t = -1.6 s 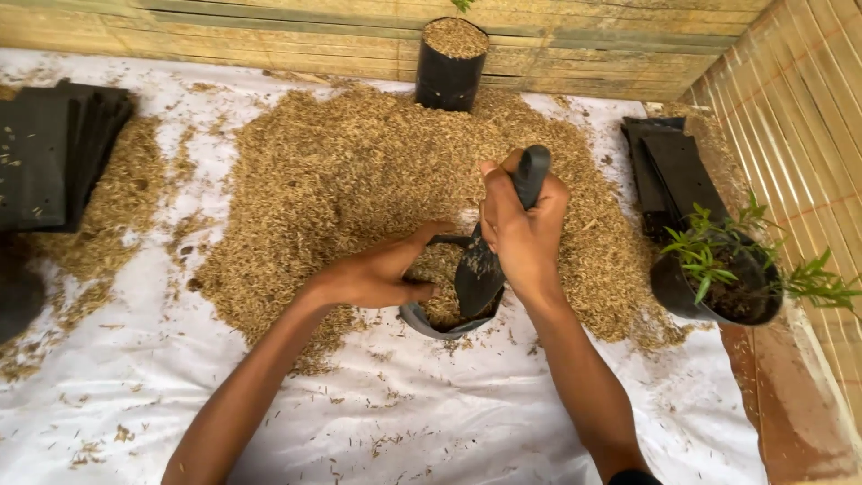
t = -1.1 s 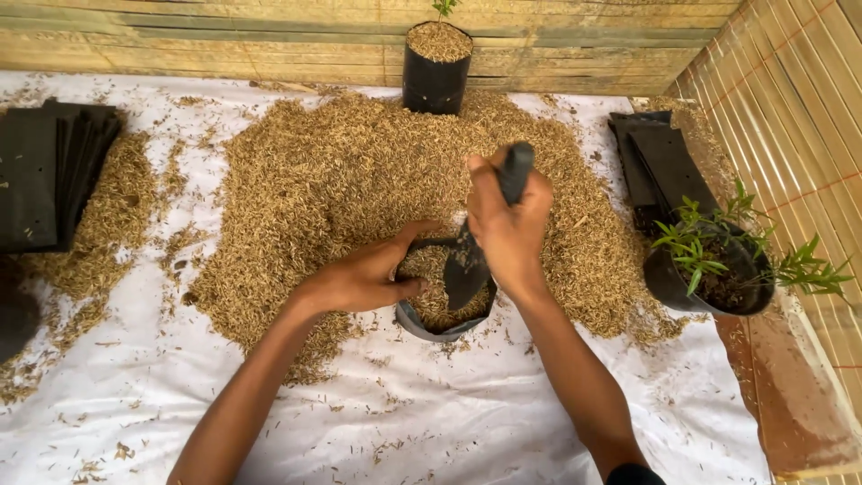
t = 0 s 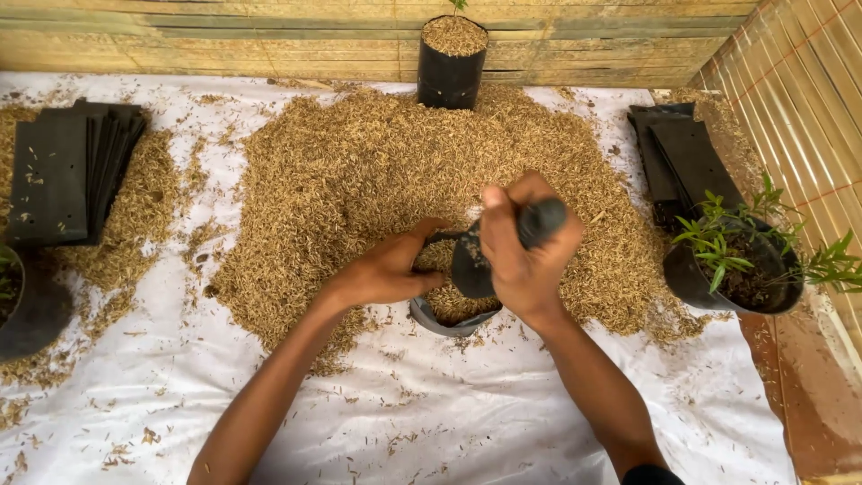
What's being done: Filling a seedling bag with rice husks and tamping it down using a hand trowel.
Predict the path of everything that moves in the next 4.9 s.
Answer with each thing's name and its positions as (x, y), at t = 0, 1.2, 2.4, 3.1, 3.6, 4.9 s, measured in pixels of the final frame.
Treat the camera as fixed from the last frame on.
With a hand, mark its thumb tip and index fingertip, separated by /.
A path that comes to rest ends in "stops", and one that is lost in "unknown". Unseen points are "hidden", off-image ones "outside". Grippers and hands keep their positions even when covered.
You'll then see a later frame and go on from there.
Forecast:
black hand trowel: (496, 249) (523, 242) (474, 239) (511, 249) (505, 264) (472, 271)
left hand: (443, 293)/(452, 235) (435, 288)/(444, 231) (443, 273)/(449, 221) (419, 281)/(427, 212) (418, 286)/(424, 231) (411, 330)/(448, 212)
right hand: (490, 196)/(489, 227) (522, 193)/(525, 204) (448, 195)/(457, 231) (503, 206)/(502, 240) (489, 234)/(496, 269) (430, 247)/(446, 282)

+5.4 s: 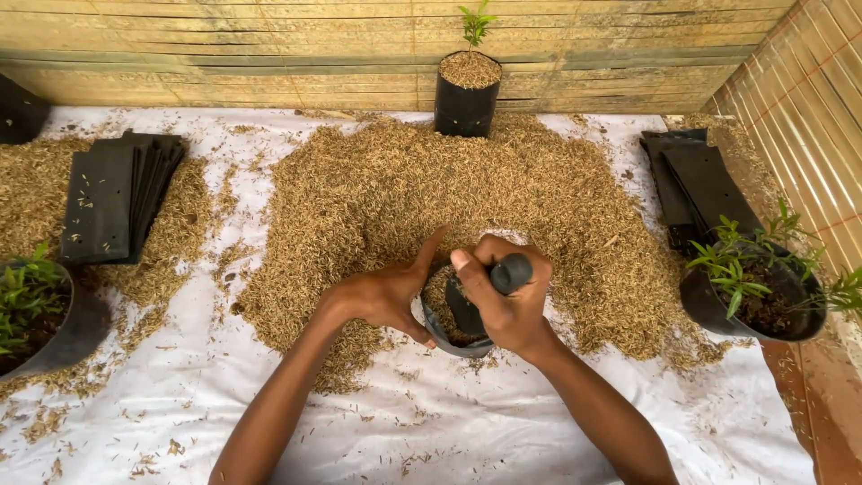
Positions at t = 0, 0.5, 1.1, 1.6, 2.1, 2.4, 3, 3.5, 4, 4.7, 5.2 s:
black hand trowel: (485, 291) (494, 279) (514, 277) (497, 255) (501, 243) (518, 246) (475, 244) (480, 248) (480, 250) (493, 264) (481, 271)
left hand: (418, 348)/(446, 233) (427, 347)/(452, 257) (469, 312)/(482, 249) (472, 237)/(466, 237) (438, 220)/(466, 235) (438, 221)/(474, 239) (438, 223)/(454, 230) (440, 261)/(447, 263) (434, 262)/(436, 277) (434, 280)/(432, 296) (449, 279)/(452, 275)
right hand: (460, 255)/(471, 293) (475, 246)/(484, 285) (505, 241)/(503, 278) (467, 218)/(484, 252) (485, 203)/(494, 235) (503, 212)/(513, 252) (448, 203)/(462, 238) (457, 205)/(470, 244) (459, 209)/(470, 246) (483, 221)/(489, 261) (469, 223)/(478, 273)

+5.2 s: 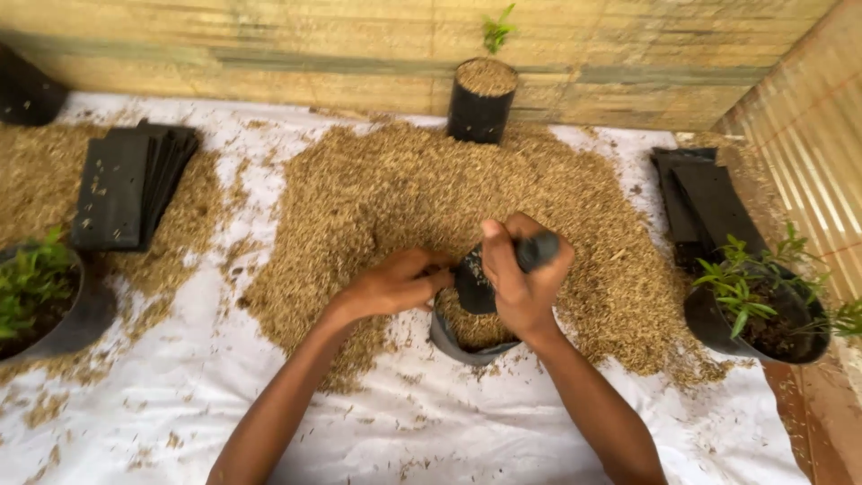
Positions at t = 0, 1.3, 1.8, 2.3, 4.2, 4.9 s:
black hand trowel: (498, 271) (488, 276) (497, 264) (512, 254) (561, 254) (528, 259)
left hand: (463, 278)/(465, 274) (453, 239)/(445, 238) (463, 246)/(460, 241) (471, 285)/(473, 263) unknown
right hand: (489, 223)/(494, 272) (470, 232)/(482, 274) (482, 222)/(488, 259) (499, 210)/(504, 243) (543, 209)/(558, 243) (511, 209)/(527, 250)

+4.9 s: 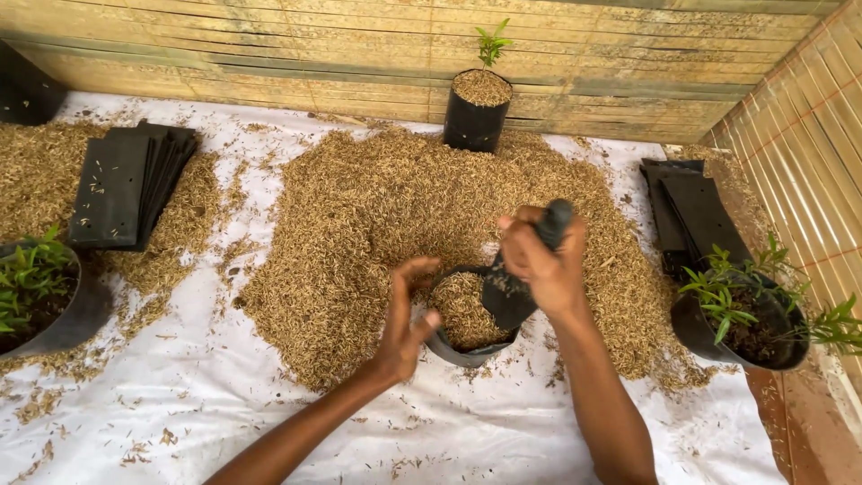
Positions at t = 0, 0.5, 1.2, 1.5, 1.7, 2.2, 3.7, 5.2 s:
black hand trowel: (523, 268) (526, 277) (485, 270) (499, 276) (468, 283) (479, 290) (480, 273) (614, 218)
open black seedling bag of rice husks: (470, 315) (470, 314) (463, 305) (464, 301) (454, 304) (454, 303) (460, 304) (466, 296)
left hand: (443, 319)/(430, 258) (484, 371)/(439, 269) (481, 356)/(433, 261) (479, 353)/(433, 262) (478, 352)/(435, 262) (478, 352)/(437, 264) (474, 350)/(435, 264) (467, 355)/(421, 269)
right hand: (507, 220)/(521, 260) (512, 225)/(521, 265) (459, 220)/(470, 258) (477, 225)/(491, 268) (436, 244)/(454, 283) (465, 249)/(473, 289) (463, 235)/(463, 262) (647, 178)/(640, 189)

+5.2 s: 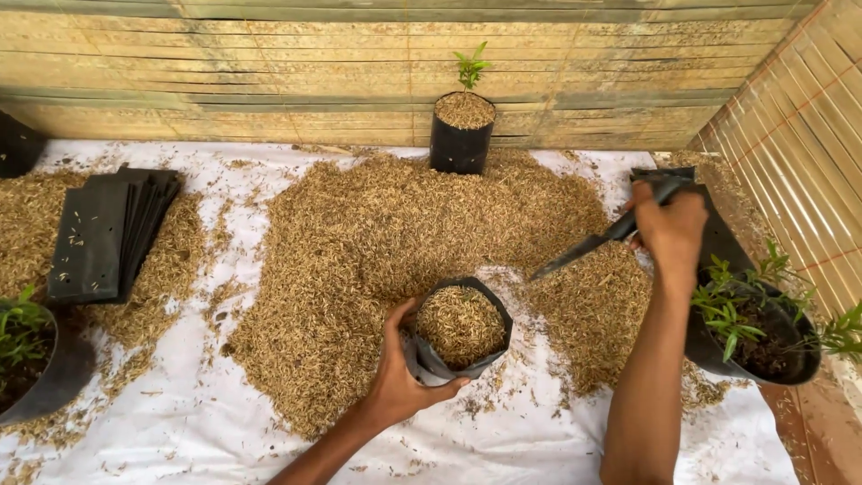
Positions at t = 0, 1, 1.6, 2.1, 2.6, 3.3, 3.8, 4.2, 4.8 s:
black hand trowel: (606, 234) (576, 250) (535, 252) (450, 258) (463, 244) (510, 257) (505, 272) (504, 271) (510, 267)
left hand: (463, 390)/(410, 302) (459, 389)/(410, 318) (444, 380)/(411, 326) (445, 378)/(413, 325) (432, 375)/(405, 333) (414, 358)/(425, 340) (414, 356)/(428, 339) (414, 357)/(425, 346) (429, 368)/(413, 306)
right hand: (635, 192)/(629, 203) (603, 223)/(604, 231) (560, 226)/(558, 232) (461, 241)/(459, 242) (494, 216)/(494, 227) (538, 220)/(530, 222) (526, 233)/(516, 231) (530, 231)/(518, 230) (538, 228)/(526, 226)

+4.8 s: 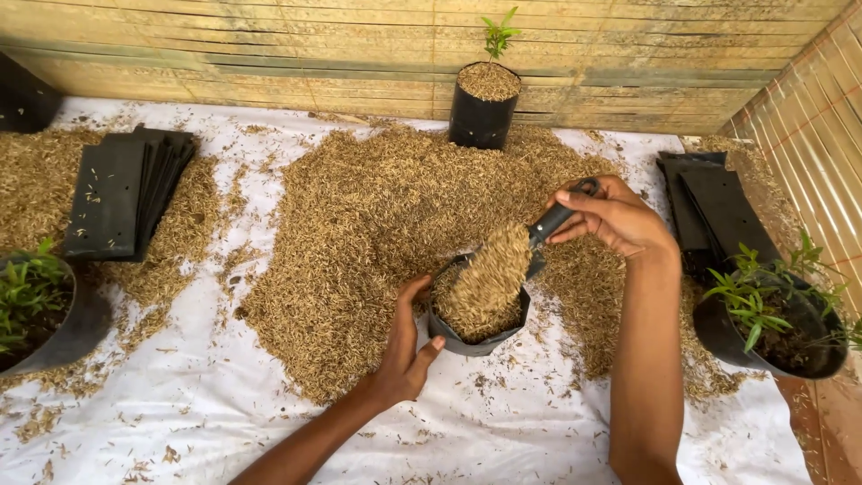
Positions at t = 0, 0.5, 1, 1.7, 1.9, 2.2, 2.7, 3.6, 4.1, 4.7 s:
black hand trowel: (528, 245) (527, 249) (533, 256) (538, 252) (543, 251) (556, 236) (609, 205) (470, 231) (542, 230) (528, 247)
open black seedling bag of rice husks: (478, 304) (477, 318) (485, 323) (477, 319) (480, 316) (479, 319) (477, 323) (476, 323) (463, 306) (461, 304)
left hand: (443, 340)/(429, 279) (457, 367)/(441, 281) (475, 379)/(445, 279) (462, 375)/(437, 272) (477, 381)/(437, 278) (470, 386)/(435, 274) (466, 386)/(436, 285) (470, 386)/(438, 284) (473, 369)/(423, 272) (468, 364)/(424, 272)
right hand: (560, 205)/(547, 203) (560, 206)/(546, 202) (562, 210)/(550, 208) (572, 207)/(562, 208) (576, 207)/(566, 210) (593, 200)/(589, 201) (654, 174)/(648, 176) (506, 207)/(501, 207) (590, 189)/(577, 190) (568, 204)/(555, 201)

